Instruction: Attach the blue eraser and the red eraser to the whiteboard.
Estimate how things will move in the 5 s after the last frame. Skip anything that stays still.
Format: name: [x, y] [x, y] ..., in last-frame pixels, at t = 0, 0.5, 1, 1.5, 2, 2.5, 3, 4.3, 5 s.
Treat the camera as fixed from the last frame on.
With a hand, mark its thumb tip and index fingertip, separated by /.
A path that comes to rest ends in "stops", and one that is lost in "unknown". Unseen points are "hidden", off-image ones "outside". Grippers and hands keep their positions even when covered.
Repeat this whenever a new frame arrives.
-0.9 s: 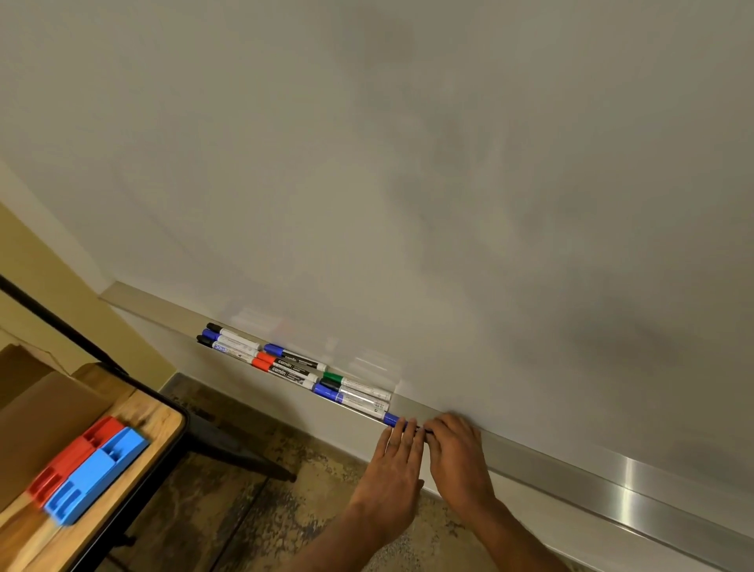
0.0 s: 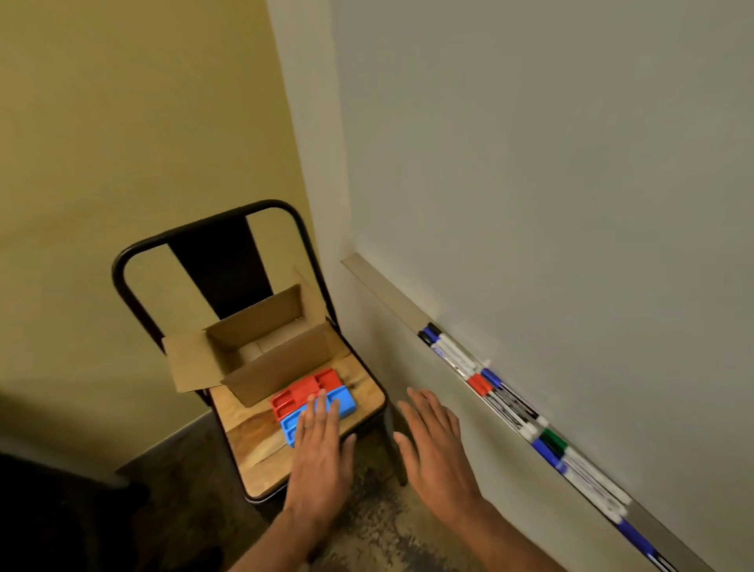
blue eraser: [320, 414] [320, 414] [323, 421] [424, 443] outside outside outside hidden hidden
left hand: [351, 431]/[333, 395] [300, 447]/[303, 430] [295, 453]/[302, 446] [399, 465]/[394, 463] outside outside outside [503, 514]/[490, 464] [294, 418]/[281, 389]
right hand: [399, 431]/[400, 404] [340, 416]/[337, 400] [344, 425]/[343, 415] [449, 467]/[451, 456] outside outside outside [585, 564]/[572, 529] [335, 404]/[331, 368]

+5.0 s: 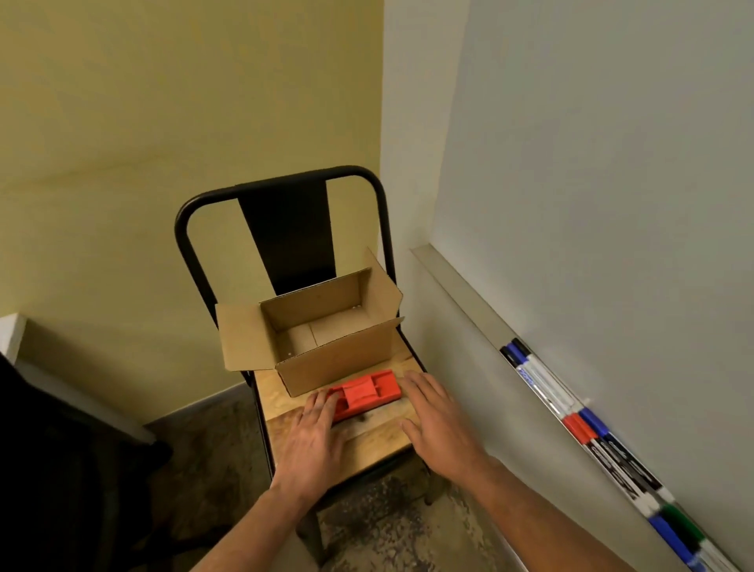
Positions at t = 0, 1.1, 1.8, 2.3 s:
red eraser: [360, 394] [451, 456] hidden hidden
left hand: [346, 423]/[335, 386] [420, 485]/[432, 434] unknown
right hand: [398, 417]/[398, 373] [472, 483]/[480, 429] unknown

